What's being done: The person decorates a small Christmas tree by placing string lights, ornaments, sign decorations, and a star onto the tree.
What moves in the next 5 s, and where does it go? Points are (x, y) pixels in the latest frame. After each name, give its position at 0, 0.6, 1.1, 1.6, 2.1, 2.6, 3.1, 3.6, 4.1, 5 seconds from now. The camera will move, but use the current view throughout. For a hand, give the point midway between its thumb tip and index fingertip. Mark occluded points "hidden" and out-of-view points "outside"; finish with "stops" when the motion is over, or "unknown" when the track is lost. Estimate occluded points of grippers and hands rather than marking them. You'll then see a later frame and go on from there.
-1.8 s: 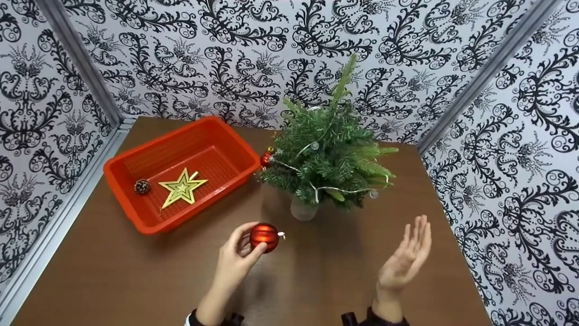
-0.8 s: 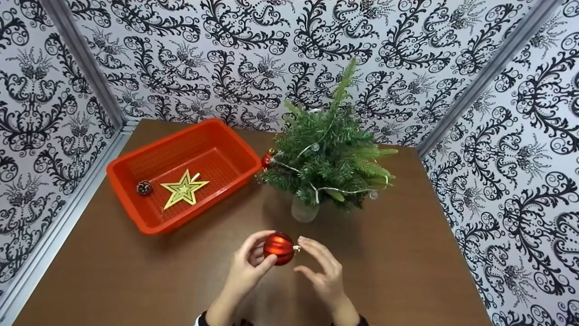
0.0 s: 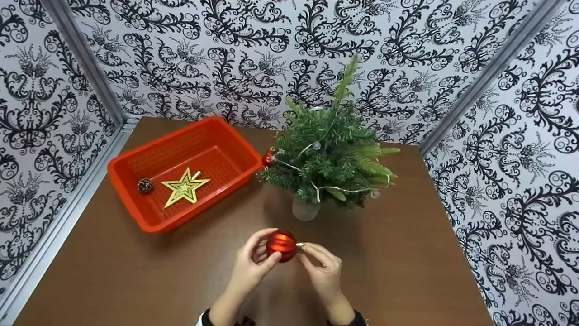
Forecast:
red ribbed ball ornament: (281, 245) (275, 242) (277, 238) (287, 232) (288, 221) (291, 218) (291, 217) (294, 212) (292, 216) (293, 222)
left hand: (281, 243) (275, 241) (276, 237) (282, 229) (284, 218) (289, 216) (289, 211) (291, 208) (290, 211) (289, 218)
right hand: (299, 252) (307, 250) (313, 238) (314, 212) (316, 200) (316, 200) (314, 196) (314, 192) (309, 196) (305, 199)

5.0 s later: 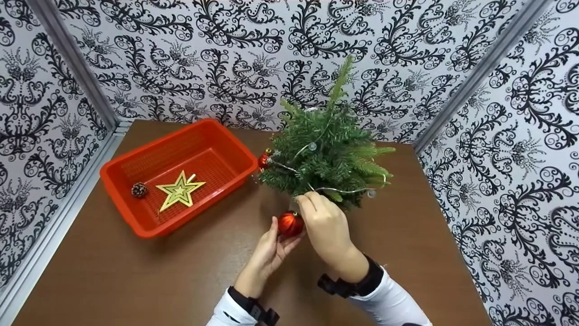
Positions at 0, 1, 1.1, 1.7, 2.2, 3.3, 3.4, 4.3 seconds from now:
left hand: (286, 220) (285, 223) (285, 223) (287, 223) (287, 223) (289, 221) (288, 221) (217, 180)

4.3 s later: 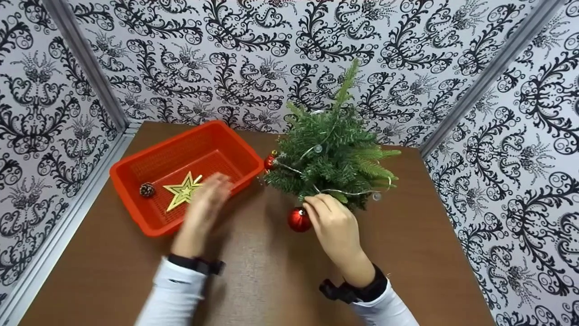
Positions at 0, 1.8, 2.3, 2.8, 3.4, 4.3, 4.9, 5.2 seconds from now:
frosted pine cone ornament: (147, 190) hidden hidden hidden (180, 151) (253, 203) (253, 218) (253, 220)
left hand: (224, 181) (156, 188) (159, 186) (163, 183) (188, 153) (251, 206) (254, 224) (253, 224)
right hand: (307, 204) (306, 206) (305, 205) (306, 206) (306, 205) (306, 206) (313, 211) (345, 228)

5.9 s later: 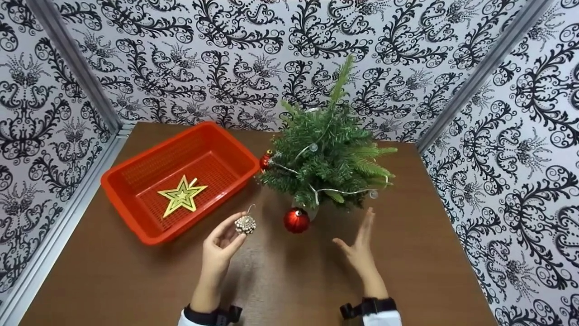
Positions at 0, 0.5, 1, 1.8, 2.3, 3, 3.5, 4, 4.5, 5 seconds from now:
frosted pine cone ornament: (245, 225) (243, 226) (245, 227) (247, 228) (247, 229) (258, 233) (256, 232) (258, 233) (264, 236) (276, 241)
left hand: (247, 228) (245, 229) (246, 230) (248, 231) (249, 232) (258, 236) (257, 236) (259, 236) (265, 239) (276, 246)
right hand: (353, 226) (319, 215) (307, 209) (298, 219) unknown

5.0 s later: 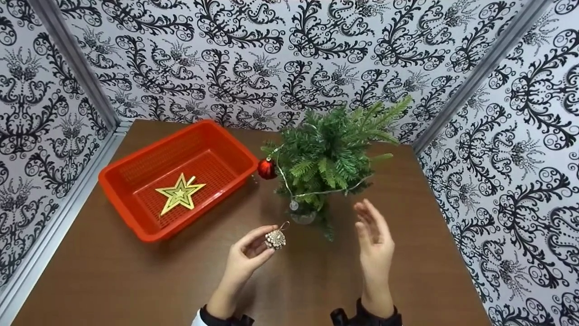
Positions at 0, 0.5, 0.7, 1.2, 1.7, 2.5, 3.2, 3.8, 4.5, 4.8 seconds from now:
frosted pine cone ornament: (275, 239) (286, 244) (289, 244) (291, 243) (295, 233) (296, 224) (294, 223) (296, 228) (293, 231) (292, 231)
left hand: (275, 243) (286, 247) (289, 247) (290, 246) (294, 235) (294, 227) (292, 225) (294, 230) (291, 234) (290, 234)
right hand: (363, 213) (315, 229) (306, 232) (304, 231) (306, 216) (307, 207) (306, 207) (305, 213) (303, 217) (302, 217)

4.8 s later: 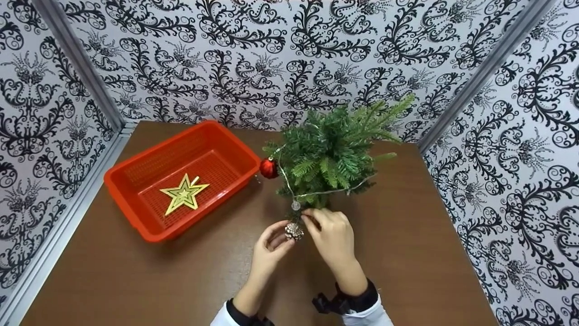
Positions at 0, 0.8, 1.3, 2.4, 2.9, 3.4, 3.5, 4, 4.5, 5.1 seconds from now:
left hand: (292, 234) (248, 213) (194, 183) unknown

